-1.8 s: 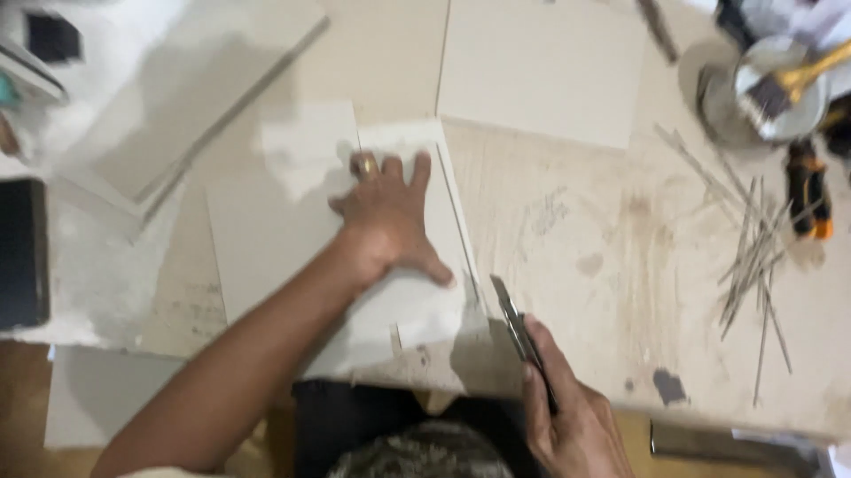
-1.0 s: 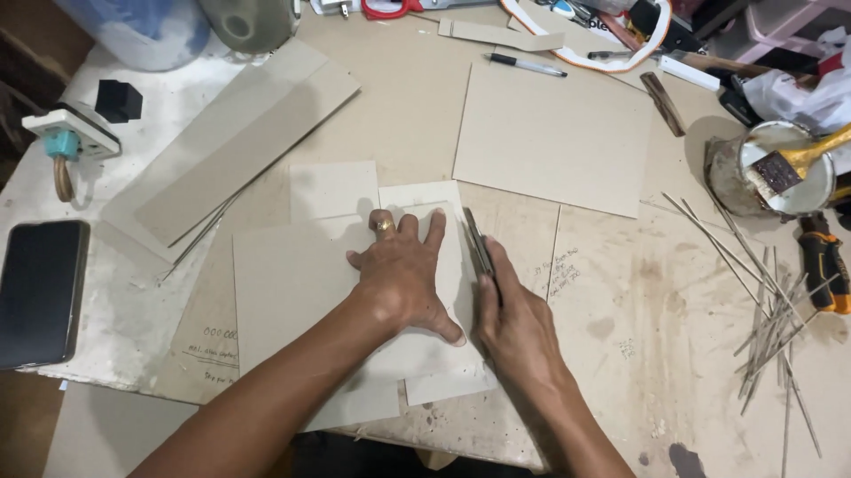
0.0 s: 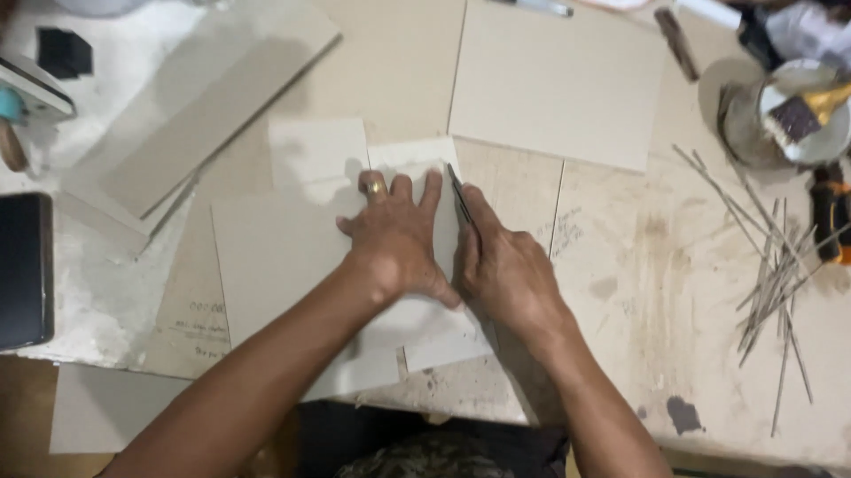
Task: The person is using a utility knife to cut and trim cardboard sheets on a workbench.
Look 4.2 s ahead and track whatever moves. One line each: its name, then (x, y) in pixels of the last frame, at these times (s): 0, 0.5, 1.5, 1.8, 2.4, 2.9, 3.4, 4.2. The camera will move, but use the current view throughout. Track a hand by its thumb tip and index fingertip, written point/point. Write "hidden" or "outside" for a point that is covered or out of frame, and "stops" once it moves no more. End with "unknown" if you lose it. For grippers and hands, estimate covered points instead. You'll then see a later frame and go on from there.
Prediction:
utility knife: (463, 208) (500, 349) (473, 217) (470, 215) (465, 210) (505, 365) (528, 383) (503, 247)
left hand: (450, 313)/(432, 181) (464, 312)/(434, 173) (458, 315)/(433, 182) (456, 315)/(432, 184) (453, 317)/(432, 183) (462, 312)/(436, 176) (466, 316)/(437, 175) (471, 316)/(439, 175)
right hand: (473, 234)/(470, 192) (505, 392)/(507, 330) (480, 244)/(481, 202) (474, 238)/(476, 198) (481, 227)/(475, 191) (513, 410)/(512, 348) (539, 434)/(548, 374) (505, 281)/(515, 232)

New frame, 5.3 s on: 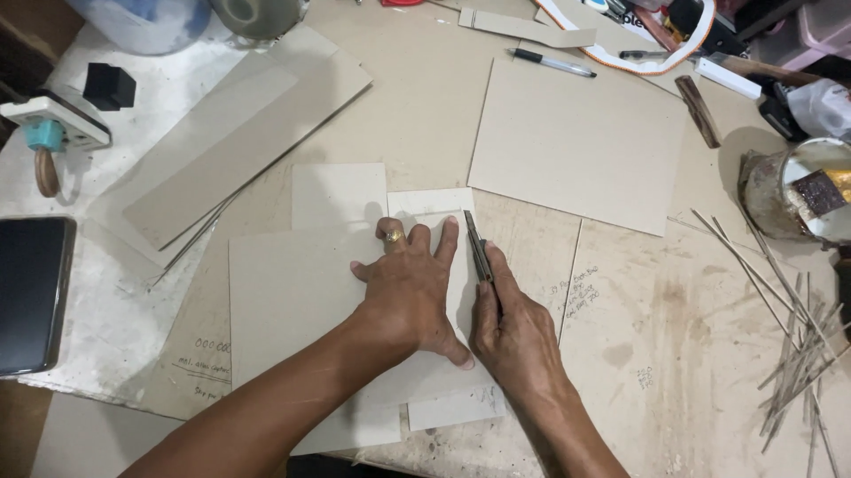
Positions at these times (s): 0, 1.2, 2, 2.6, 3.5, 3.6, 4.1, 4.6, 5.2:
utility knife: (481, 260) (507, 447) (491, 279) (481, 268) (509, 426) (511, 441) (535, 401) (565, 371) (508, 268)
thin cardboard strip: hidden hidden hidden hidden hidden hidden (483, 306) (534, 270) (549, 283)
right hand: (485, 292)/(491, 242) outside/(519, 431) (500, 313)/(500, 266) (488, 290)/(491, 247) (514, 475)/(518, 402) outside/(519, 422) (538, 445)/(539, 382) (555, 413)/(570, 357) (517, 303)/(519, 258)

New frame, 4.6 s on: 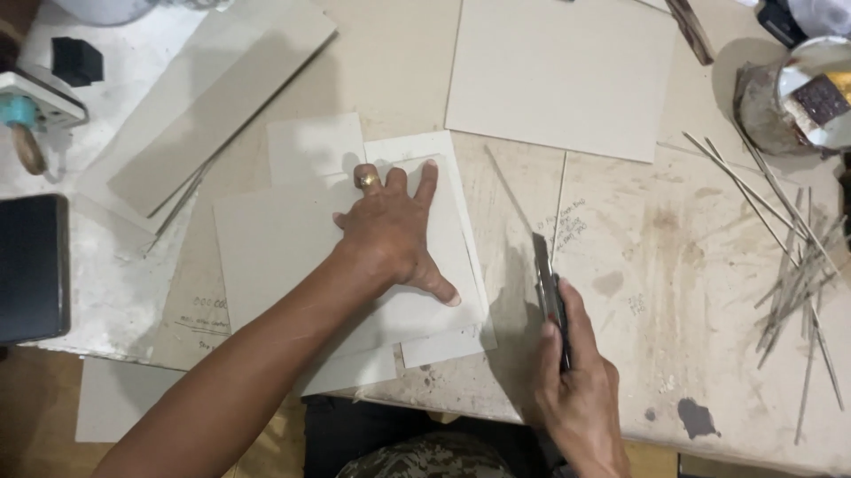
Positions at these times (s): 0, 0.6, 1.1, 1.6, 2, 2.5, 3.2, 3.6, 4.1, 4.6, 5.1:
utility knife: (552, 299) (489, 202) (500, 206) (464, 206) (457, 204) (483, 285) (502, 377) (561, 364) (473, 217) (459, 203) (475, 277)
thin cardboard strip: (516, 203) (535, 217) stops
right hand: (543, 338)/(557, 285) (499, 236)/(500, 193) (498, 243)/(509, 195) (470, 243)/(476, 194) (468, 231)/(469, 193) (489, 327)/(493, 270) (506, 438)/(511, 370) (553, 411)/(565, 350) (476, 254)/(482, 202) (470, 232)/(469, 192) (475, 310)/(477, 252)

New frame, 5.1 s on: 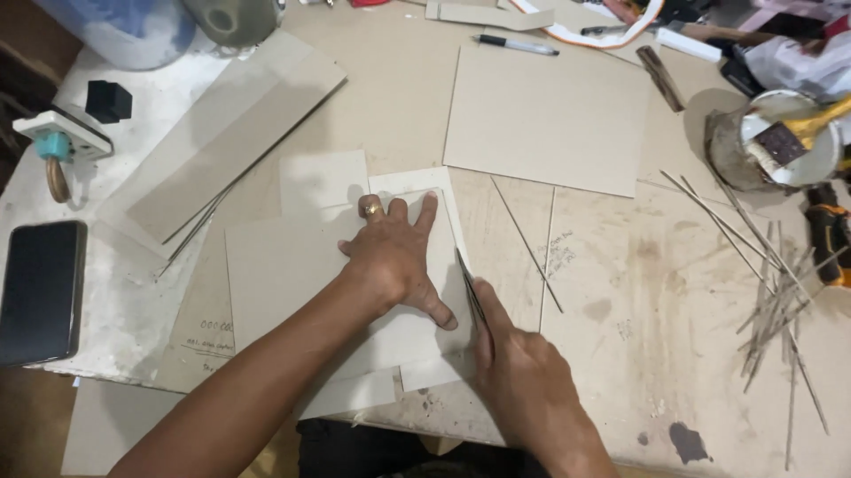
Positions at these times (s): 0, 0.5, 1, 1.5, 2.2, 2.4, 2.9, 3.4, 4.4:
utility knife: (473, 296) (531, 309) (696, 298) (660, 312) (678, 341) stops
grey cardboard sheet: (343, 289) (343, 289) (343, 289) (343, 289) (347, 295) (346, 289) (347, 291) (384, 335) (388, 338)
thin cardboard strip: (547, 259) (618, 244) hidden hidden hidden hidden hidden hidden hidden
thin cardboard strip: (527, 244) (527, 244) (667, 229) hidden hidden hidden hidden hidden hidden
left hand: (456, 329)/(430, 193) (454, 328)/(430, 193) (452, 338)/(428, 206) (447, 328)/(418, 224) (271, 376)/(243, 334) (232, 380)/(215, 332) (224, 379)/(220, 335) (258, 427)/(260, 369) (314, 440)/(274, 375)
right hand: (473, 328)/(475, 273) (531, 341)/(541, 291) (689, 321)/(703, 286) (658, 330)/(675, 306) (540, 347)/(537, 318) (487, 340)/(485, 310) (485, 338)/(487, 311) (521, 408)/(531, 375) (619, 189)/(664, 178)

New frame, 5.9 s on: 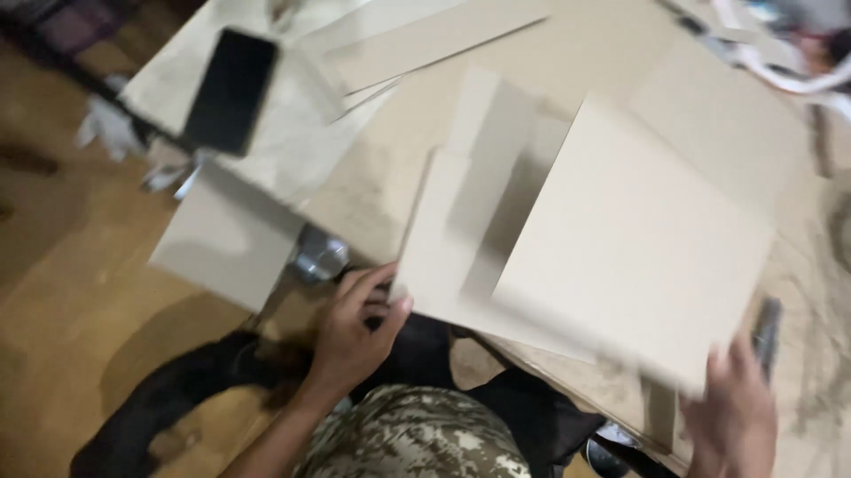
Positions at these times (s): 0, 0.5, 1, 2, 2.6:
grey cardboard sheet: (459, 246) (501, 250) (516, 257) (496, 252) (495, 254)
grey cardboard sheet: (636, 246) (476, 381) stops
left hand: (405, 301)/(401, 267) (406, 310)/(391, 275) (410, 307)/(407, 278) (394, 304)/(378, 279) (400, 309)/(382, 280)

